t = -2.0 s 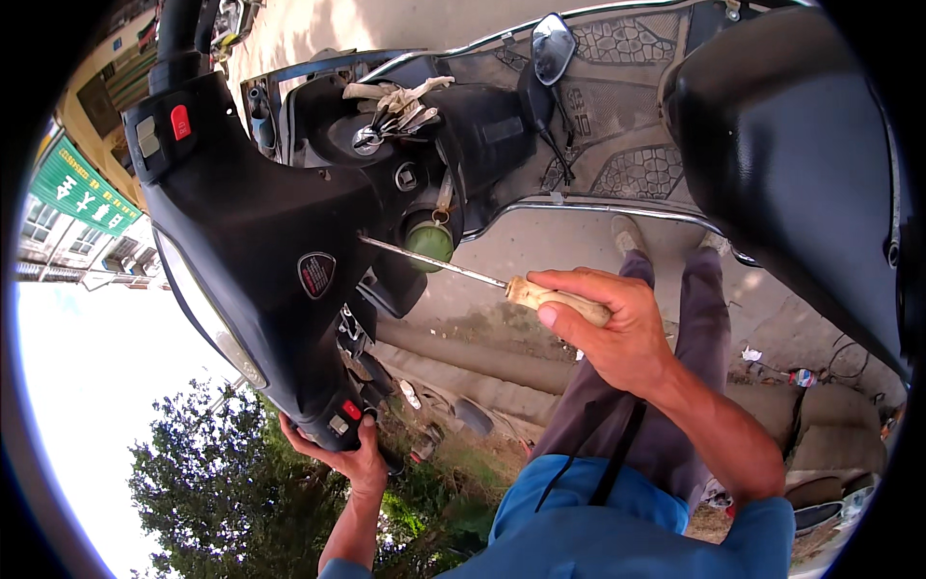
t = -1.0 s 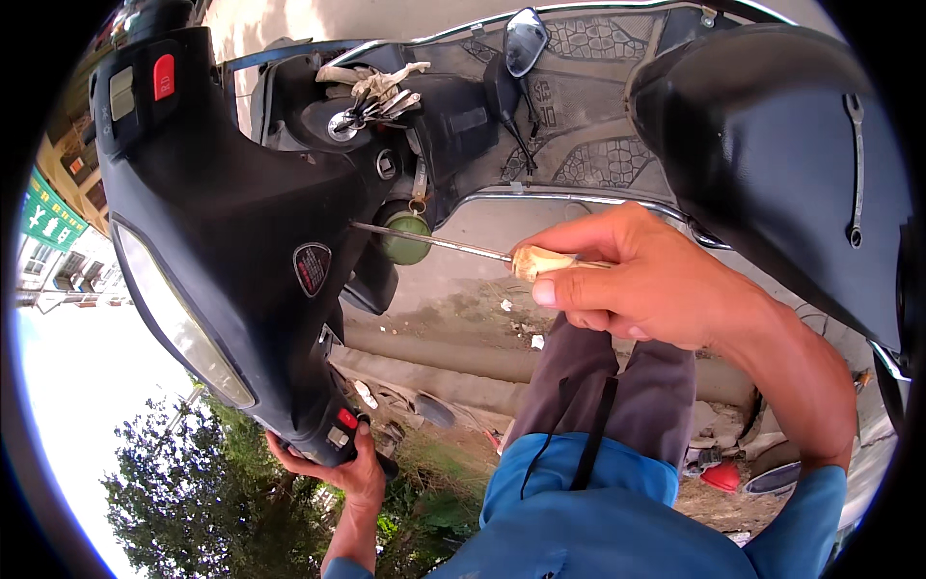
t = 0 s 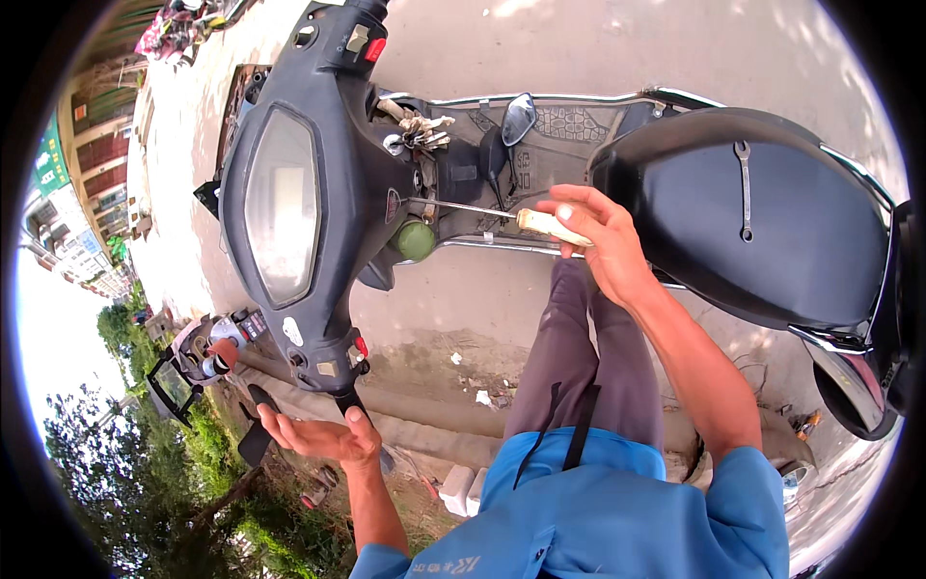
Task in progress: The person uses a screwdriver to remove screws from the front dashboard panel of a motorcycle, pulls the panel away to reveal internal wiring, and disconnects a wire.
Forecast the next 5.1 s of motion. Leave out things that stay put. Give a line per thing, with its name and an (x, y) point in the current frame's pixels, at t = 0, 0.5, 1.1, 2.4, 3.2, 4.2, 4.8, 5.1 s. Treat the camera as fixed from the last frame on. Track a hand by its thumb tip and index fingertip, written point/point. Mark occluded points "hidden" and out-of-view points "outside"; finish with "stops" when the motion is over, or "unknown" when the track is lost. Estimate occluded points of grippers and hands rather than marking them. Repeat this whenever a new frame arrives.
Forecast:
cream-handled screwdriver: (522, 219) (511, 225) (514, 226) (519, 226) (519, 225) (520, 228) (537, 250) (616, 325)
small metal screw: hidden hidden hidden (412, 197) (411, 198) (406, 199) (399, 208) (539, 223)
left hand: (359, 408)/(284, 413) (429, 216)/(445, 212) (412, 195)/(423, 194) (419, 196)/(428, 195) (420, 198)/(427, 199) (402, 206)/(407, 184) (403, 209)/(412, 198) (540, 221)/(540, 222)
right hand: (559, 211)/(543, 201) (552, 249)/(539, 219) (552, 248)/(558, 210) (569, 242)/(563, 222) (568, 235)/(570, 219) (561, 253)/(560, 231) (577, 279)/(579, 267) (634, 350)/(631, 340)

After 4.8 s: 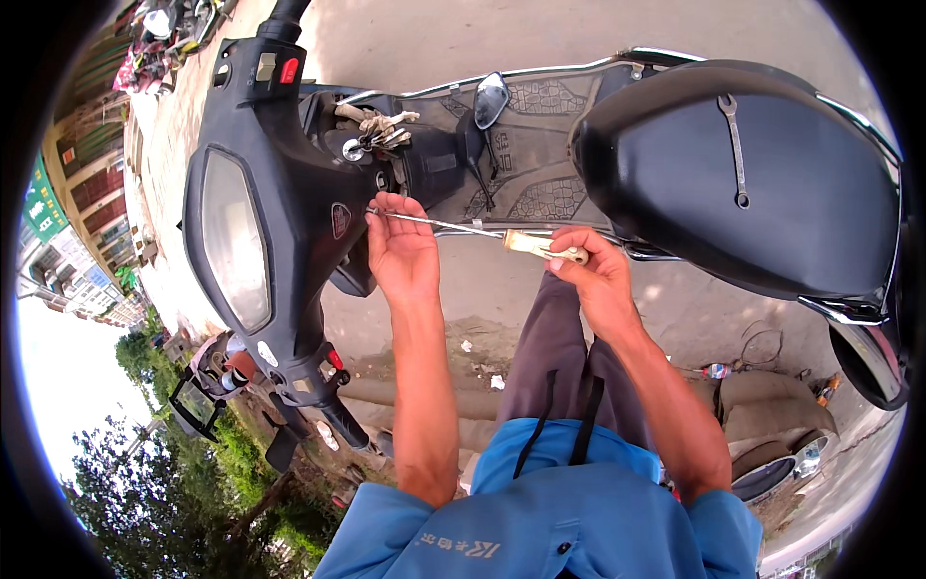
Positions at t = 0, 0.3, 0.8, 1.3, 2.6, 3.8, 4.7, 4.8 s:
cream-handled screwdriver: (509, 239) (611, 306) (657, 364) (608, 415) (227, 355) (247, 319) (259, 321) (263, 319)
black scooter dashboard panel: (258, 232) (258, 232) (258, 232) (258, 232) (256, 270) (238, 269) (233, 265) (237, 259)
small metal screw: (370, 211) (522, 205) hidden hidden hidden hidden hidden hidden
left hand: (367, 214)/(376, 201) (522, 204)/(523, 204) (577, 193)/(569, 195) (604, 431)/(585, 404) (223, 352)/(222, 337) (245, 319)/(247, 302) (262, 330)/(261, 307) (265, 332)/(263, 308)
right hand: (556, 265)/(556, 253) (632, 332)/(629, 321) (668, 387)/(667, 376) (600, 423)/(615, 387) (305, 385)/(337, 305) (290, 375)/(323, 294) (302, 395)/(347, 335) (302, 398)/(351, 345)

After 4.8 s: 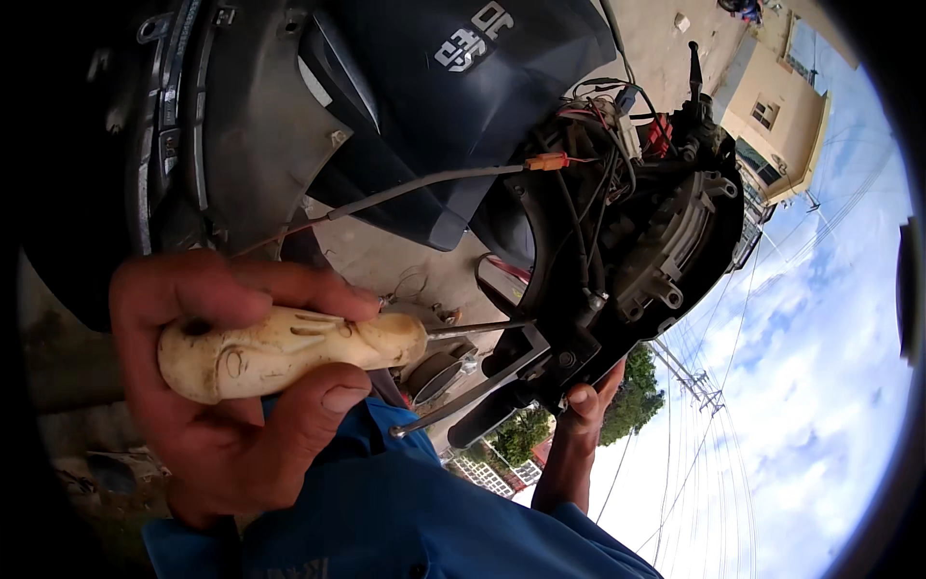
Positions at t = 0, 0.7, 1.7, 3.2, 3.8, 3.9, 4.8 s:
cream-handled screwdriver: (347, 343) (402, 308) (486, 255) (489, 281) (511, 237) (522, 240) (517, 209)
black scooter dashboard panel: (677, 261) (683, 260) (674, 252) (641, 293) stops
left hand: (355, 391)/(253, 284) (449, 374)/(351, 263) (447, 252)/(464, 220) (541, 283)/(492, 186) (573, 296)/(570, 237) (562, 294)/(569, 263) (570, 302)/(566, 269)
right hand: (573, 388)/(613, 310) (580, 410)/(599, 341) (567, 388)/(602, 301) (433, 335)/(386, 222) (478, 291)/(400, 160) (491, 296)/(399, 138) (445, 266)/(382, 87)

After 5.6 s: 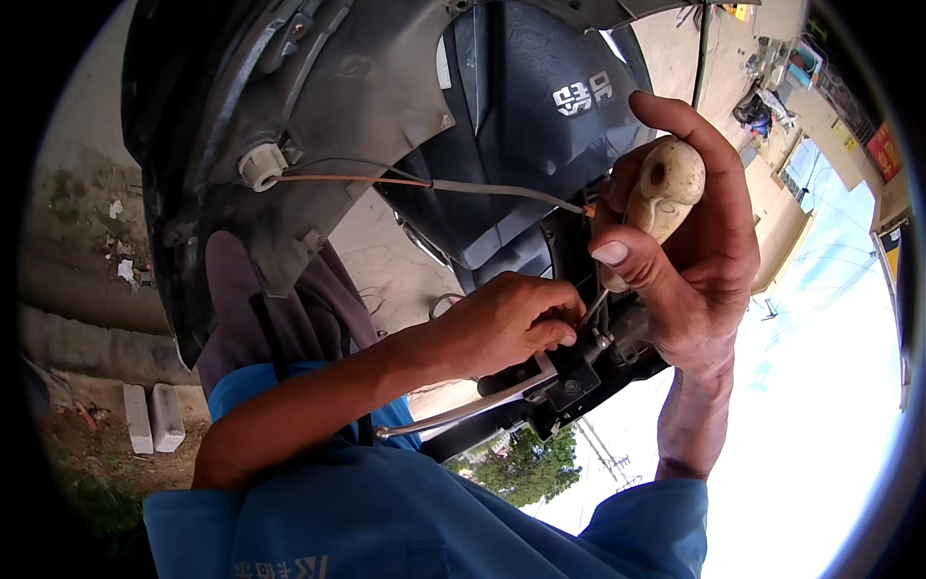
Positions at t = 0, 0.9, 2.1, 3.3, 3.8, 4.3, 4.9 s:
cream-handled screwdriver: (641, 224) (619, 225) (727, 467) (567, 404) (546, 381) (528, 358) (522, 342)
black scooter dashboard panel: (637, 340) (637, 340) (637, 340) (664, 329) (643, 315) (655, 323) (657, 311)
left hand: (577, 336)/(574, 322) (548, 347)/(557, 337) (542, 337)/(549, 325) (541, 307)/(535, 300) (525, 331)/(516, 318) (523, 456)/(518, 442) (515, 449)/(509, 434)
right hand: (588, 251)/(645, 99) (633, 219)/(637, 94) (770, 469)/(763, 462) (541, 409)/(584, 350) (550, 397)/(553, 321) (538, 369)/(507, 338) (539, 341)/(510, 331)

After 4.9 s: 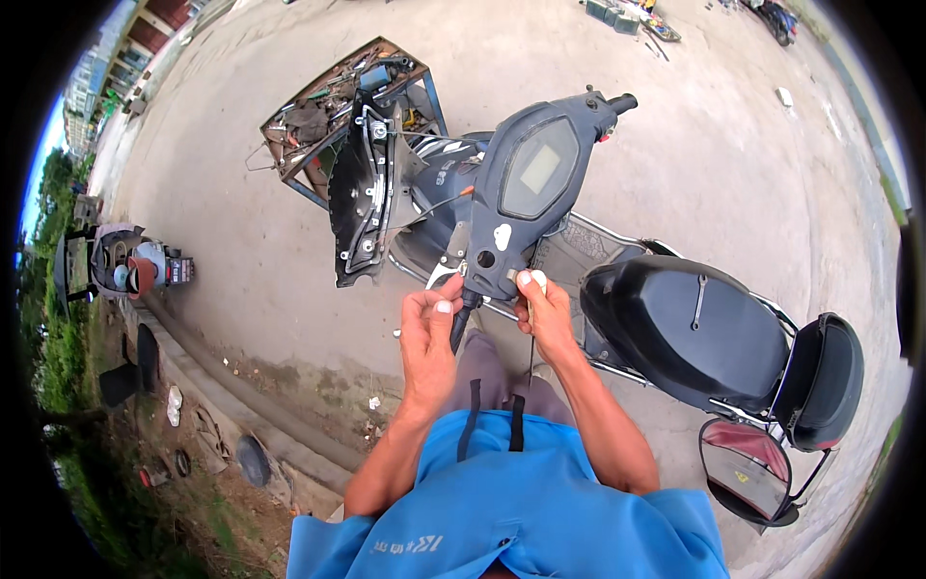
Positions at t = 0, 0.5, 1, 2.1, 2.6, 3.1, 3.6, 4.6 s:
cream-handled screwdriver: (535, 294) (576, 319) (628, 485) (649, 282) (390, 88) (450, 91) (485, 80) (406, 77)
black scooter dashboard panel: (535, 174) (539, 181) (539, 181) (539, 181) (539, 181) (548, 166) (555, 169) (540, 192)
left hand: (442, 301)/(447, 299) (466, 341)/(462, 335) (557, 317)/(557, 318) (633, 304)/(679, 224) (382, 81)/(362, 71) (443, 80)/(433, 74) (482, 84)/(474, 77) (384, 60)/(372, 49)
right hand: (521, 273)/(514, 288) (563, 316)/(563, 300) (621, 479)/(626, 475) (645, 335)/(659, 211) (614, 107)/(639, 136) (592, 108)/(603, 114) (593, 106)/(613, 114) (590, 98)/(588, 113)

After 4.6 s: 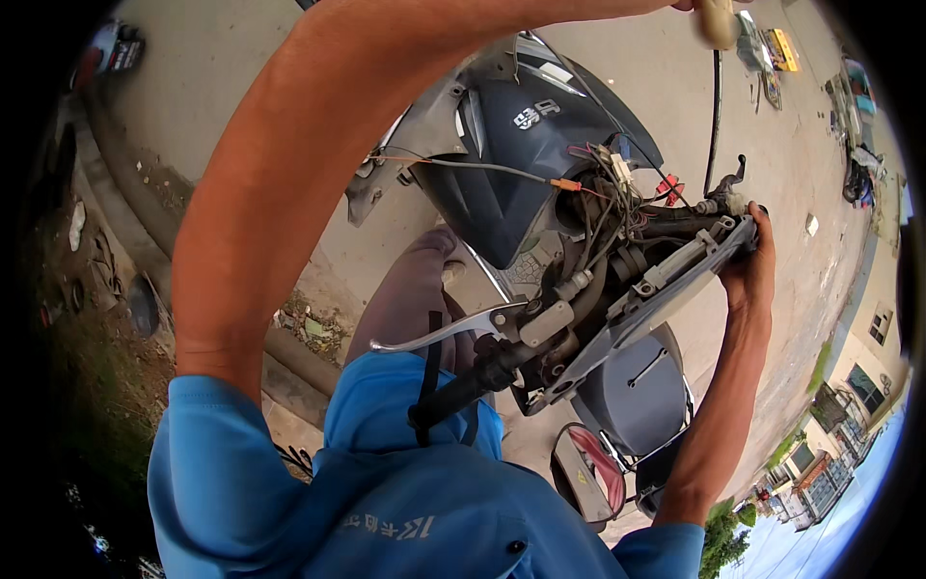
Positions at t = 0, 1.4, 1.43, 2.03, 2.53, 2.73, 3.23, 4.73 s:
cream-handled screwdriver: (718, 43) (620, 32) (622, 35) (628, 57) (647, 78) (644, 85) (642, 97) (148, 277)
black scooter dashboard panel: (658, 297) (688, 305) (689, 303) (694, 298) (701, 306) (701, 312) (706, 321) (594, 339)
left hand: outside (626, 55)/(601, 8) (628, 56)/(603, 12) (630, 73)/(612, 34) (663, 106)/(653, 63) (666, 114)/(658, 72) (666, 121)/(659, 81) (169, 298)/(128, 285)
right hand: (755, 203)/(735, 201) (744, 244)/(751, 248) (745, 244)/(751, 248) (743, 240)/(755, 253) (744, 247)/(754, 269) (744, 253)/(753, 274) (743, 256)/(754, 276) (353, 373)/(395, 296)

